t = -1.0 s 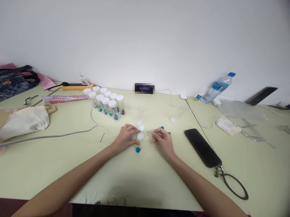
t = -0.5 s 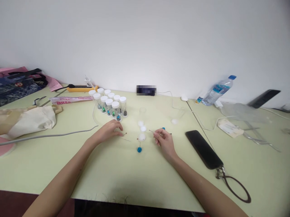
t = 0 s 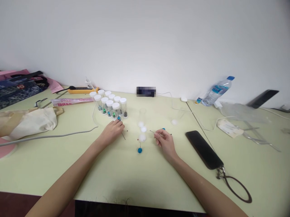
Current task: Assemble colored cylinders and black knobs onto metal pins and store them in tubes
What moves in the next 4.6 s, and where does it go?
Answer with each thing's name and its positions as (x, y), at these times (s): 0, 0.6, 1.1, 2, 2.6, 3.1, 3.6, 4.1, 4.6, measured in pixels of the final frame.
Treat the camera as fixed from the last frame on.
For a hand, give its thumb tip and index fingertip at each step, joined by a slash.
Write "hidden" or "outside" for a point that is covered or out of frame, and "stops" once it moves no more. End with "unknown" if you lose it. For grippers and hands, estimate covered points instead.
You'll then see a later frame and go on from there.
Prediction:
small silver hex key: (154, 132) (160, 143) (168, 145) (175, 142) (182, 141) (180, 138) (163, 109) (156, 114) (158, 115)
blue metal knob: (164, 129) (164, 129) (164, 129) (164, 129) (164, 130) (162, 123) (146, 114) stops
left hand: (123, 128)/(123, 133) (138, 151)/(141, 148) (140, 151)/(143, 153) (129, 120)/(133, 120) (165, 133)/(167, 132) (168, 128)/(168, 125) (149, 114)/(153, 112) (149, 114)/(150, 111) (149, 113)/(153, 110)
right hand: (155, 133)/(156, 136) (162, 144)/(164, 148) (171, 148)/(172, 151) (177, 145)/(176, 147) (183, 142)/(182, 146) (181, 139)/(182, 143) (168, 112)/(170, 117) (163, 115)/(164, 119) (168, 119)/(164, 119)

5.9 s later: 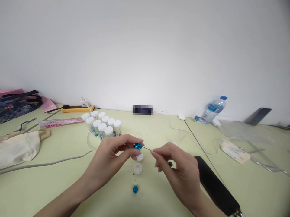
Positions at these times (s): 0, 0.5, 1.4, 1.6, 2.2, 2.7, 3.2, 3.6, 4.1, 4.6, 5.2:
small silver hex key: (148, 149) (148, 150) (149, 153) (147, 152) (145, 144) (148, 147) (146, 148) (145, 143) (147, 149) stops
blue metal knob: (138, 146) (138, 148) (139, 150) (138, 148) (137, 146) (136, 144) (134, 143) (130, 139) (134, 144) stops
left hand: (139, 149)/(144, 144) (142, 152)/(144, 146) (140, 152)/(145, 153) (138, 150)/(144, 151) (137, 139)/(140, 144) (138, 146)/(143, 147) (138, 145)/(142, 147) (136, 141)/(138, 143) (139, 146)/(143, 147) (140, 148)/(143, 143) (140, 146)/(143, 144)
right hand: (158, 154)/(154, 159) (163, 158)/(154, 156) (159, 161)/(151, 159) (154, 156)/(151, 159) (155, 154)/(150, 150) (157, 146)/(152, 152) (161, 152)/(152, 153) (153, 154)/(149, 146) (156, 150)/(150, 147) (152, 149)/(149, 156) (156, 149)/(149, 145)

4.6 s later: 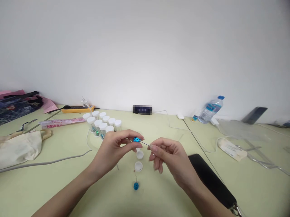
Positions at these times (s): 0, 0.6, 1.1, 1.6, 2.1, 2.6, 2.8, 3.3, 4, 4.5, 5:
left hand: (141, 144)/(143, 140) (140, 143)/(143, 141) (140, 142)/(142, 143) (141, 141)/(143, 140) (143, 143)/(144, 142) (141, 141)/(143, 141) (143, 144)/(145, 145) (143, 143)/(144, 144) (142, 144)/(145, 146) (143, 144)/(144, 144) (142, 144)/(144, 143)
right hand: (151, 145)/(149, 152) (156, 145)/(149, 142) (153, 148)/(147, 148) (158, 147)/(147, 141) (157, 148)/(147, 146) (154, 150)/(147, 143) (156, 147)/(147, 144) (154, 148)/(147, 147) (155, 144)/(148, 140) (151, 146)/(144, 149) (153, 148)/(146, 148)

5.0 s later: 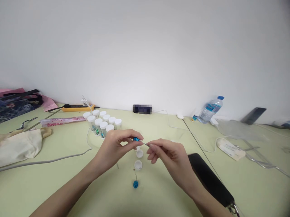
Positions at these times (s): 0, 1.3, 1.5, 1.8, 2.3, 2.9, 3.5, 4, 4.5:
small silver hex key: (145, 143) (147, 145) (146, 145) (147, 146) (147, 143) (149, 147) (152, 148) (148, 147) (149, 145)
blue metal knob: (136, 139) (139, 145) (139, 146) (140, 145) (135, 139) (139, 145) (139, 147) (137, 145) (137, 144)
left hand: (142, 143)/(144, 142) (141, 151)/(145, 144) (141, 150)/(145, 145) (144, 150)/(145, 147) (140, 142)/(143, 144) (143, 149)/(145, 146) (141, 149)/(146, 149) stops
right hand: (153, 146)/(146, 147) (159, 149)/(151, 151) (159, 146)/(153, 150) (155, 158)/(146, 155) (159, 139)/(147, 144) (160, 155)/(153, 155) (157, 142)/(159, 164) (157, 150)/(149, 150) (157, 145)/(154, 150)

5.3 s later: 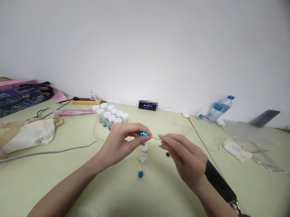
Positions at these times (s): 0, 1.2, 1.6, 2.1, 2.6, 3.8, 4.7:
small silver hex key: (156, 139) (154, 134) (162, 146) (163, 146) (162, 146) (154, 131) (155, 133)
blue metal knob: (144, 134) (144, 130) (150, 140) (150, 140) (151, 140) (145, 131) (146, 132)
bent metal pin with red bead: hidden (162, 132) (162, 134) (159, 137) (160, 135) (143, 115) (146, 118)
left hand: (150, 135)/(153, 137) (150, 132)/(151, 134) (157, 143)/(158, 146) (157, 143)/(159, 145) (158, 144)/(158, 145) (152, 131)/(151, 132) (155, 134)/(154, 134)
right hand: (168, 144)/(161, 139) (175, 128)/(171, 128) (173, 133)/(169, 128) (169, 137)/(164, 133) (169, 134)/(163, 130) (168, 143)/(156, 135) (166, 138)/(158, 135)

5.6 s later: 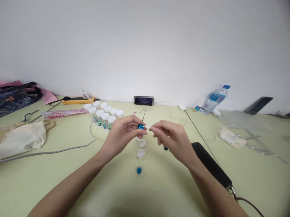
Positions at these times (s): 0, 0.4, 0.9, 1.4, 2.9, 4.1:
small silver hex key: (148, 129) (148, 127) (154, 151) (152, 155) hidden (156, 152)
blue metal knob: (141, 127) (140, 125) (124, 136) (126, 145) (129, 151) (129, 151)
bent metal pin with red bead: (144, 115) (144, 114) (123, 126) hidden (130, 144) (130, 144)
left hand: (148, 132)/(145, 128) (145, 128)/(144, 125) (125, 135)/(127, 133) (129, 146)/(129, 143) (167, 165)/(168, 171) unknown
right hand: (154, 129)/(151, 134) (154, 127)/(150, 132) (159, 151)/(159, 156) (159, 153)/(157, 156) (164, 163)/(162, 175) (162, 154)/(163, 158)

